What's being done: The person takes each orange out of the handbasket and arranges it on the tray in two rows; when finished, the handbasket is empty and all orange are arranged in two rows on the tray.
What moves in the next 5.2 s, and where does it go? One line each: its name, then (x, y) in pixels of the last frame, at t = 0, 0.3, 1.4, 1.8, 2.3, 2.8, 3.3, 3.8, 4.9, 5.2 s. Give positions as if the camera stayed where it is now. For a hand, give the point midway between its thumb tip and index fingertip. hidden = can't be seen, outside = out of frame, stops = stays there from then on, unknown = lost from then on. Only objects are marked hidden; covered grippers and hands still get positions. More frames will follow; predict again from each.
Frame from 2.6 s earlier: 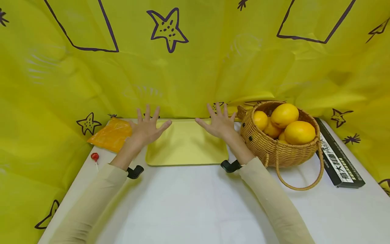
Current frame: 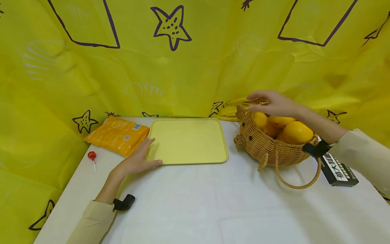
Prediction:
right hand: (252, 103) (272, 94) (286, 101) (285, 106) (284, 113) (279, 115) (276, 115) (276, 113) (275, 113) (273, 115)

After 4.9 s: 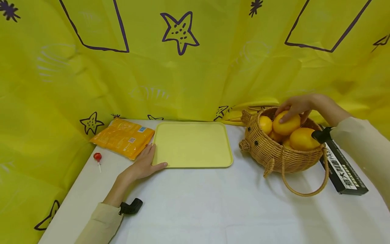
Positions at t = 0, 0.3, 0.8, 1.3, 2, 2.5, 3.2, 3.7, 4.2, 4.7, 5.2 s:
orange: (286, 123) (286, 123) (287, 123) (287, 123) (287, 122) (287, 122) (287, 112) (250, 96) (214, 107) (188, 110) (183, 113)
right hand: (281, 118) (279, 120) (278, 121) (279, 121) (280, 119) (280, 118) (285, 105) (251, 88) (214, 98) (187, 104) (182, 108)

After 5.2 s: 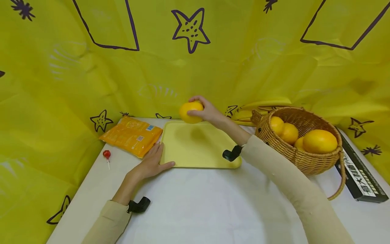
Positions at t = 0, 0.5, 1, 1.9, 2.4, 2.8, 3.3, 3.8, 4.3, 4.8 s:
orange: (191, 112) (188, 116) (186, 115) (183, 118) (183, 122) (181, 123) (173, 123) (172, 123) (171, 122) (168, 122)
right hand: (191, 108) (186, 112) (184, 110) (180, 112) (178, 117) (177, 118) (171, 116) (170, 115) (169, 114) (167, 114)

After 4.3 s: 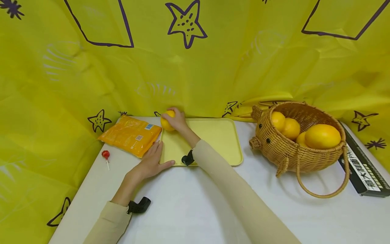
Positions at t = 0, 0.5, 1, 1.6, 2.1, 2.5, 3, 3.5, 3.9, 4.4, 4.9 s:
right hand: (168, 112) (165, 112) (164, 113) (164, 113) (188, 143) (251, 149) (285, 119) (277, 115) (282, 115) (279, 114) (284, 112)

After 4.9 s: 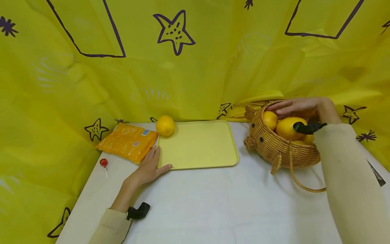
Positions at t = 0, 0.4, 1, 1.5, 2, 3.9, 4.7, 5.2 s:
orange: (291, 129) (291, 129) (294, 128) (294, 129) (294, 129) hidden (303, 104) (298, 79)
right hand: (276, 111) (287, 115) (287, 121) stops

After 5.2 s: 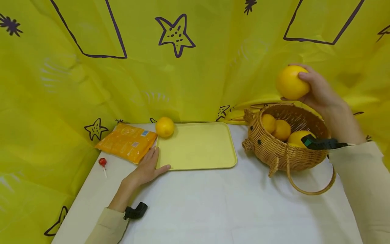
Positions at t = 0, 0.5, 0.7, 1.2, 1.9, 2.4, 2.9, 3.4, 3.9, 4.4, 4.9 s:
orange: (294, 83) (230, 96) (221, 99) (206, 109) (191, 117) (188, 121) (182, 124) (181, 125) (191, 125) stops
right hand: (294, 72) (232, 82) (223, 89) (206, 100) (191, 109) (188, 116) (183, 119) (183, 118) (209, 135) (249, 128) (267, 119)

